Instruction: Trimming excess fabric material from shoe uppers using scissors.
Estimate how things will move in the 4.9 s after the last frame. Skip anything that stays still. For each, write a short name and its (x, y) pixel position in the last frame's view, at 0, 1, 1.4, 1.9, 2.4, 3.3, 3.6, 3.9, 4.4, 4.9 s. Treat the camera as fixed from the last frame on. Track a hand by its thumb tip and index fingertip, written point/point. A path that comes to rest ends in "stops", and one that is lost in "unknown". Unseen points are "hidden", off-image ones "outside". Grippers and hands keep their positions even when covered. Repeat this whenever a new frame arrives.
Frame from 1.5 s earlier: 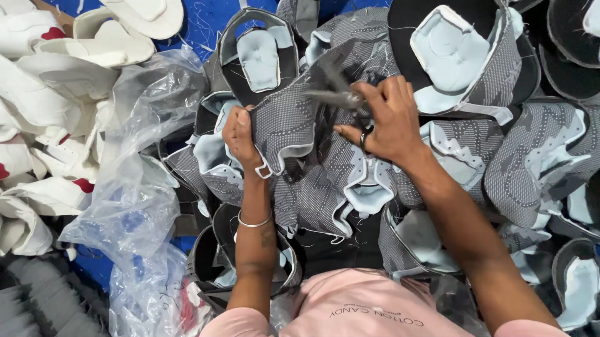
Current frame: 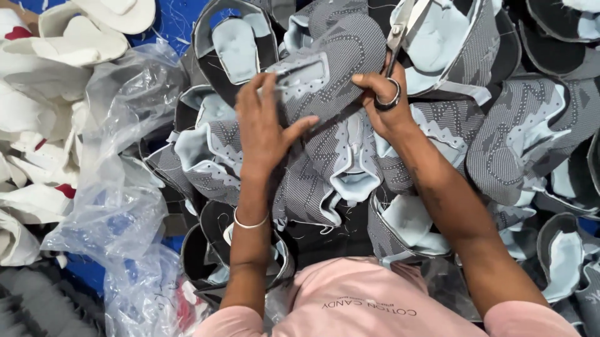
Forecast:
metal scissors with black handles: (397, 36) (393, 33) (318, 81) (304, 91) (378, 31) (391, 28) (382, 35) (361, 53) (363, 57) (336, 73)
grey knit shoe upper: (323, 75) (316, 57) (191, 60) (208, 55) (318, 44) (240, 59) (271, 71) (262, 69) (295, 117) (285, 150)
left hand: (318, 118)/(279, 79) (281, 101)/(276, 87) (218, 102)/(205, 90) (236, 103)/(222, 84) (268, 89)/(257, 74) (227, 118)/(222, 108) (225, 122)/(242, 123) (225, 122)/(241, 117) (240, 104)/(260, 84) (278, 115)/(280, 95)
right hand: (359, 77)/(353, 51) (342, 82)/(339, 60) (315, 101)/(324, 76) (322, 100)/(319, 90) (360, 99)/(363, 80) (366, 60)/(360, 42) (362, 67)/(352, 51) (354, 86)/(336, 74) (334, 104)/(328, 82) (308, 118)/(313, 89)

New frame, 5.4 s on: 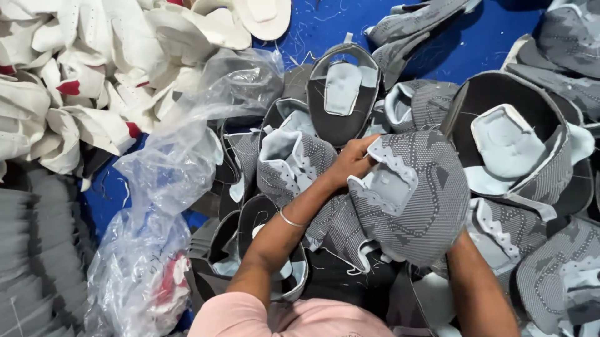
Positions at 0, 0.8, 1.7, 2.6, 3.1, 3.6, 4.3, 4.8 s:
metal scissors with black handles: (448, 126) (490, 144) (456, 142) (421, 145) (425, 145) (428, 122) (438, 117) (458, 124)
grey knit shoe upper: (412, 195) (314, 92) (377, 174) hidden hidden hidden hidden hidden
grey knit shoe upper: (342, 94) (342, 94) (342, 94) (342, 94) (342, 94) (342, 94) (346, 67) (409, 166)
left hand: (381, 156)/(388, 151) (355, 132)/(358, 111) (366, 169)/(372, 164) unknown
right hand: (413, 179)/(417, 170) (456, 158)/(464, 148) (406, 168)/(420, 153) (400, 154)/(407, 148) (405, 160)/(411, 156) (400, 145)/(406, 139) (433, 127)/(416, 130) (445, 126)/(435, 120)

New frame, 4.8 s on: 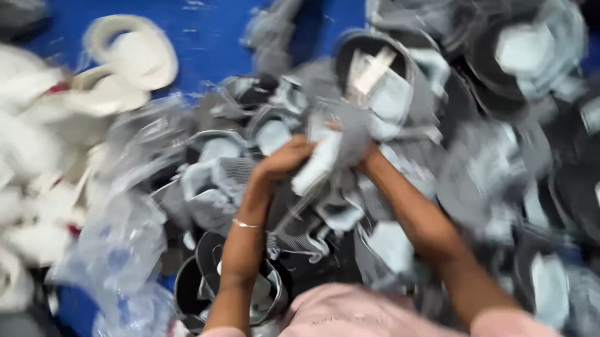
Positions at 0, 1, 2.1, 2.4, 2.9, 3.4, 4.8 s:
metal scissors with black handles: (356, 95) (378, 103) (379, 96) (368, 91) (364, 90) (360, 88) (369, 99)
grey knit shoe upper: (333, 150) (313, 108) (329, 106) (326, 113) (327, 115) (322, 116) (323, 118)
left hand: (314, 143)/(314, 155) (285, 121)/(276, 99) (315, 127)/(301, 109) (332, 140)/(335, 117) (332, 128)/(330, 125) (331, 130)/(330, 125) (322, 135)/(319, 133)
right hand: (345, 102)/(337, 100) (363, 139)/(361, 116) (347, 130)/(342, 100) (349, 127)/(340, 108) (349, 125)/(341, 113) (345, 124)/(339, 116) (348, 117)/(351, 109)

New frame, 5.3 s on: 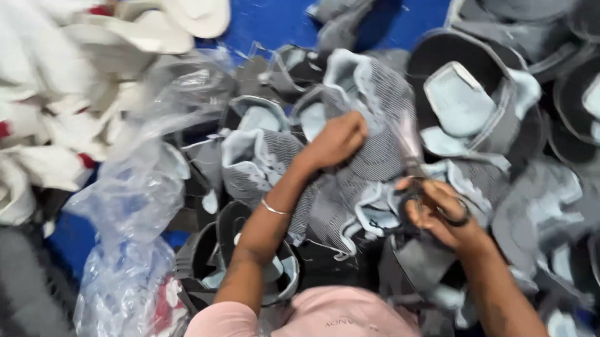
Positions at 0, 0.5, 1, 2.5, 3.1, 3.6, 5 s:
metal scissors with black handles: (412, 170) (395, 177) (390, 179) (380, 141) (373, 139) stops
grey knit shoe upper: (367, 112) (370, 117) (364, 113) (350, 109) (342, 106) (342, 112) (344, 102)
left hand: (361, 132)/(360, 128) (365, 134)/(358, 133) (361, 129)/(355, 132) (355, 132)/(345, 110) (353, 127)/(345, 127) (350, 139)/(344, 136) (304, 90)/(291, 87)
right hand: (426, 182)/(401, 184) (410, 188)/(384, 194) (399, 191)/(381, 199) (381, 160)/(374, 161) (369, 156)/(364, 160) stops

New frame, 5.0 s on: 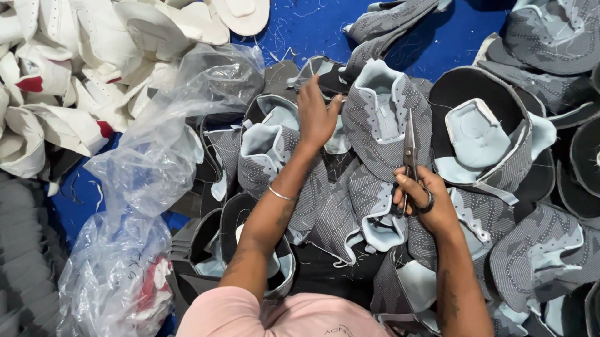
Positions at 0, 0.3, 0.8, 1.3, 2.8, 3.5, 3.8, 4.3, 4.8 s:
metal scissors with black handles: (410, 157) (411, 157) (445, 162) (483, 167) (463, 165) (411, 236) (402, 226) (411, 230) (495, 201)
grey knit shoe upper: (386, 117) (390, 111) (445, 145) (428, 156) (412, 162) (417, 163) (416, 159) (427, 165) (414, 158)
left hand: (347, 99)/(333, 93) (363, 105)/(363, 101) (388, 128)/(400, 111) (395, 137)/(394, 119) (394, 180)/(398, 175) (396, 173)/(388, 171) (399, 180)/(393, 177) (401, 145)/(407, 131) (403, 164)/(408, 150)
right hand: (400, 176)/(395, 175) (400, 174)/(395, 173) (465, 176)/(450, 162) (443, 190)/(449, 153) (429, 187)/(427, 162) (428, 252)/(396, 257) (417, 246)/(388, 246) (414, 249)/(395, 251) (447, 212)/(463, 211)

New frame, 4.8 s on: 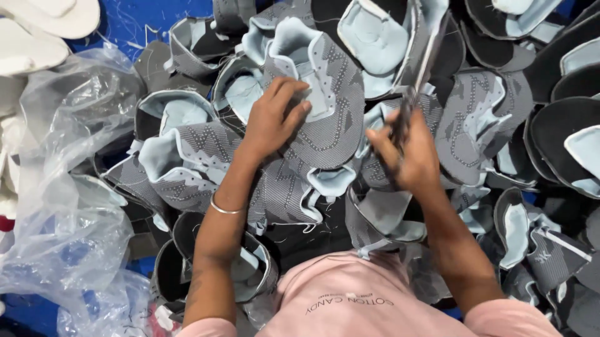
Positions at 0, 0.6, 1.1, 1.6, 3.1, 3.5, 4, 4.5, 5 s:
metal scissors with black handles: (411, 98) (311, 44) (327, 26) (284, 80) (283, 111) (277, 112) (278, 105) (285, 99) (320, 70)
grey knit shoe upper: (315, 94) (266, 109) (257, 107) (183, 98) (190, 83) (175, 84) (192, 88) (183, 89) (264, 109)
left hand: (308, 106)/(305, 88) (269, 96)/(246, 70) (264, 99)/(244, 63) (157, 92)/(132, 71) (201, 106)/(176, 96) (188, 109)/(159, 100) (205, 111)/(181, 102) (201, 111)/(177, 105) (259, 110)/(245, 94)
right hand: (371, 135)/(387, 123) (297, 88)/(311, 68) (295, 74)/(307, 54) (275, 109)/(287, 76) (280, 147)/(277, 113) (272, 148)/(277, 102) (274, 130)/(284, 96) (282, 122)/(290, 104) (300, 120)/(302, 95)

